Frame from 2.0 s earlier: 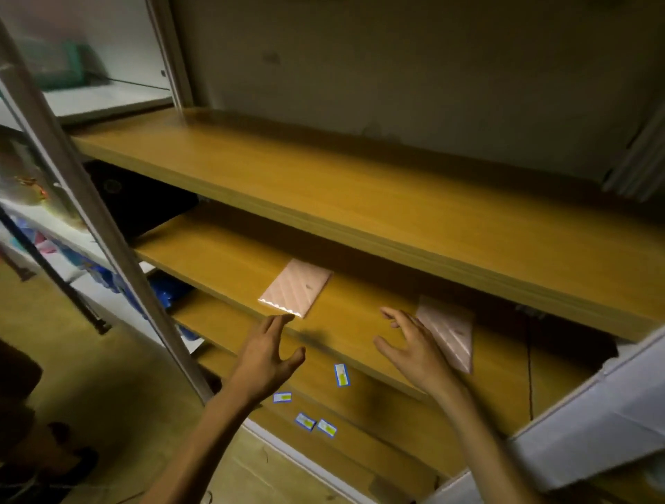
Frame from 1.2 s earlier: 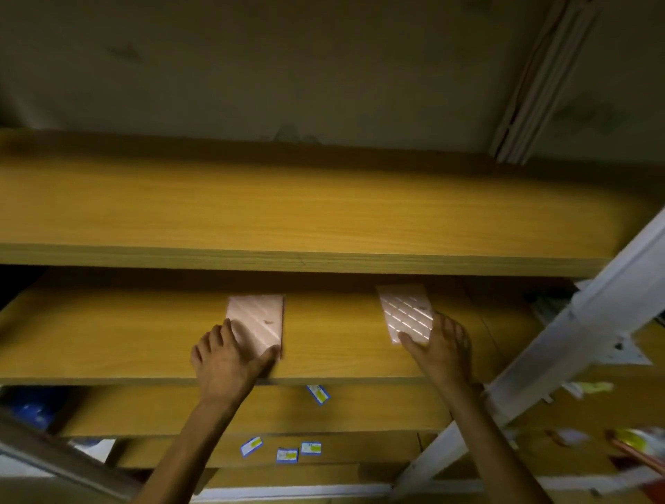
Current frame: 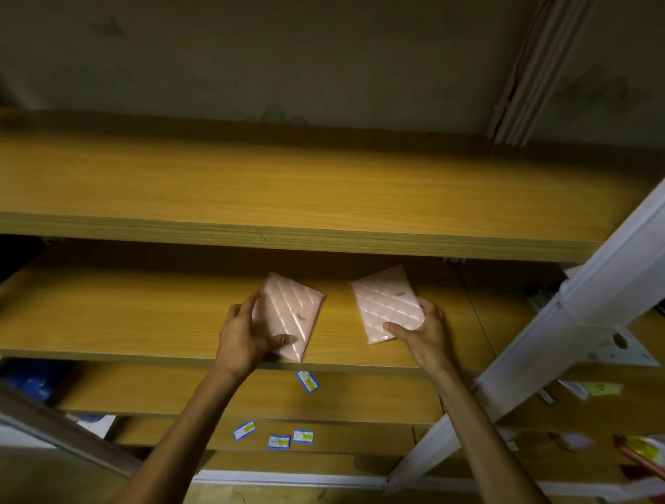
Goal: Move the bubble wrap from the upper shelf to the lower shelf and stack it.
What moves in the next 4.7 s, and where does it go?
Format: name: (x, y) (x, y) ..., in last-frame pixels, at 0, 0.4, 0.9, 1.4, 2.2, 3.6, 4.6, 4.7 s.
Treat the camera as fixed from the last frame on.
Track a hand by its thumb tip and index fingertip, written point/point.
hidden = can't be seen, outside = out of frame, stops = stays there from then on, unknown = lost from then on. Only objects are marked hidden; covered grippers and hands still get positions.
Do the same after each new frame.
pink quilted bubble wrap pouch: (291, 315) (295, 319) (311, 316) (329, 348) (631, 499) outside outside outside
pink quilted bubble wrap pouch: (388, 304) (390, 305) (414, 314) (463, 385) outside outside outside outside
left hand: (293, 340)/(257, 292) (283, 339)/(266, 297) (294, 337)/(286, 293) (307, 366)/(307, 315) outside/(607, 447) outside outside outside
right hand: (385, 327)/(409, 301) (402, 320)/(414, 299) (426, 334)/(446, 306) (476, 425)/(517, 395) outside outside outside outside

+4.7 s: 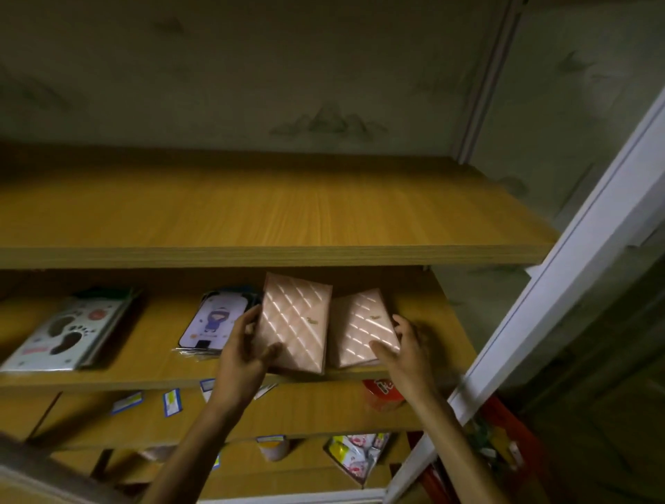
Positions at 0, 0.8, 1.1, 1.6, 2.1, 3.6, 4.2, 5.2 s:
pink quilted bubble wrap pouch: (294, 322) (361, 324) (367, 329) (363, 329) (363, 328) (363, 307) (367, 311) (363, 319)
left hand: (279, 345)/(264, 308) (347, 339)/(337, 311) (356, 340)/(333, 310) (325, 362)/(305, 324) (363, 350)/(335, 326) (359, 343)/(335, 287) (366, 341)/(341, 299) (359, 339)/(351, 340)
right hand: (372, 340)/(392, 317) (410, 343)/(417, 312) (410, 345)/(415, 315) (392, 348)/(402, 324) (372, 342)/(389, 319) (369, 333)/(395, 296) (373, 333)/(398, 306) (381, 333)/(392, 326)

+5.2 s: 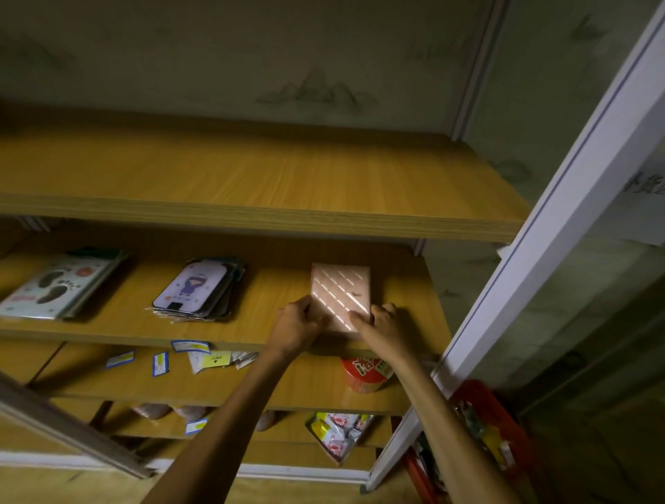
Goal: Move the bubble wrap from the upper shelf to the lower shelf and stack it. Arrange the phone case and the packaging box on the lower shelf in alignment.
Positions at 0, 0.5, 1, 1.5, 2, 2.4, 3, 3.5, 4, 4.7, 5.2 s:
stack of purple cartoon phone cases: (196, 288) (196, 288) (196, 288) (190, 285) (197, 284) (203, 287) (199, 280) (205, 278) (211, 276) (208, 283) (211, 286)
left hand: (329, 315)/(321, 315) (316, 314)/(298, 278) (194, 300)/(180, 273) (170, 296)/(166, 280) (182, 302)/(181, 277) (182, 315)/(179, 274) (188, 309)/(174, 264) (194, 309)/(188, 281) (196, 308)/(188, 276) (196, 299)/(191, 295) (198, 294)/(186, 299)
right hand: (352, 311)/(368, 307) (349, 302)/(361, 279) (246, 301)/(261, 275) (186, 288)/(234, 277) (188, 296)/(226, 277) (192, 315)/(239, 284) (196, 299)/(234, 273) (194, 301)/(212, 295) (198, 302)/(214, 298) (201, 291)/(241, 280) (206, 288)/(239, 289)

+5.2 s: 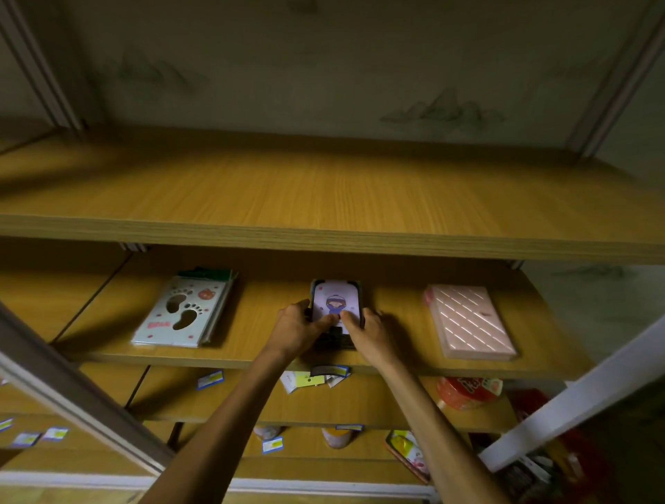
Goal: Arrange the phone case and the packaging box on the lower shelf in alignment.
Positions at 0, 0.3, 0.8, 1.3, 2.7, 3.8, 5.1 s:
stack of footprint-print packaging boxes: (185, 309) (185, 309) (185, 309) (175, 308) (193, 303) (194, 298) (200, 302)
left hand: (337, 316)/(323, 322) (325, 311)/(299, 288) (205, 317)/(193, 289) (144, 329)/(141, 301) (178, 333)/(173, 307) (171, 330)/(166, 293) (182, 312)/(175, 311)
right hand: (341, 310)/(358, 309) (351, 303)/(369, 294) (258, 313)/(269, 288) (195, 325)/(220, 302) (190, 329)/(222, 295) (183, 320)/(232, 302) (195, 309)/(233, 300)

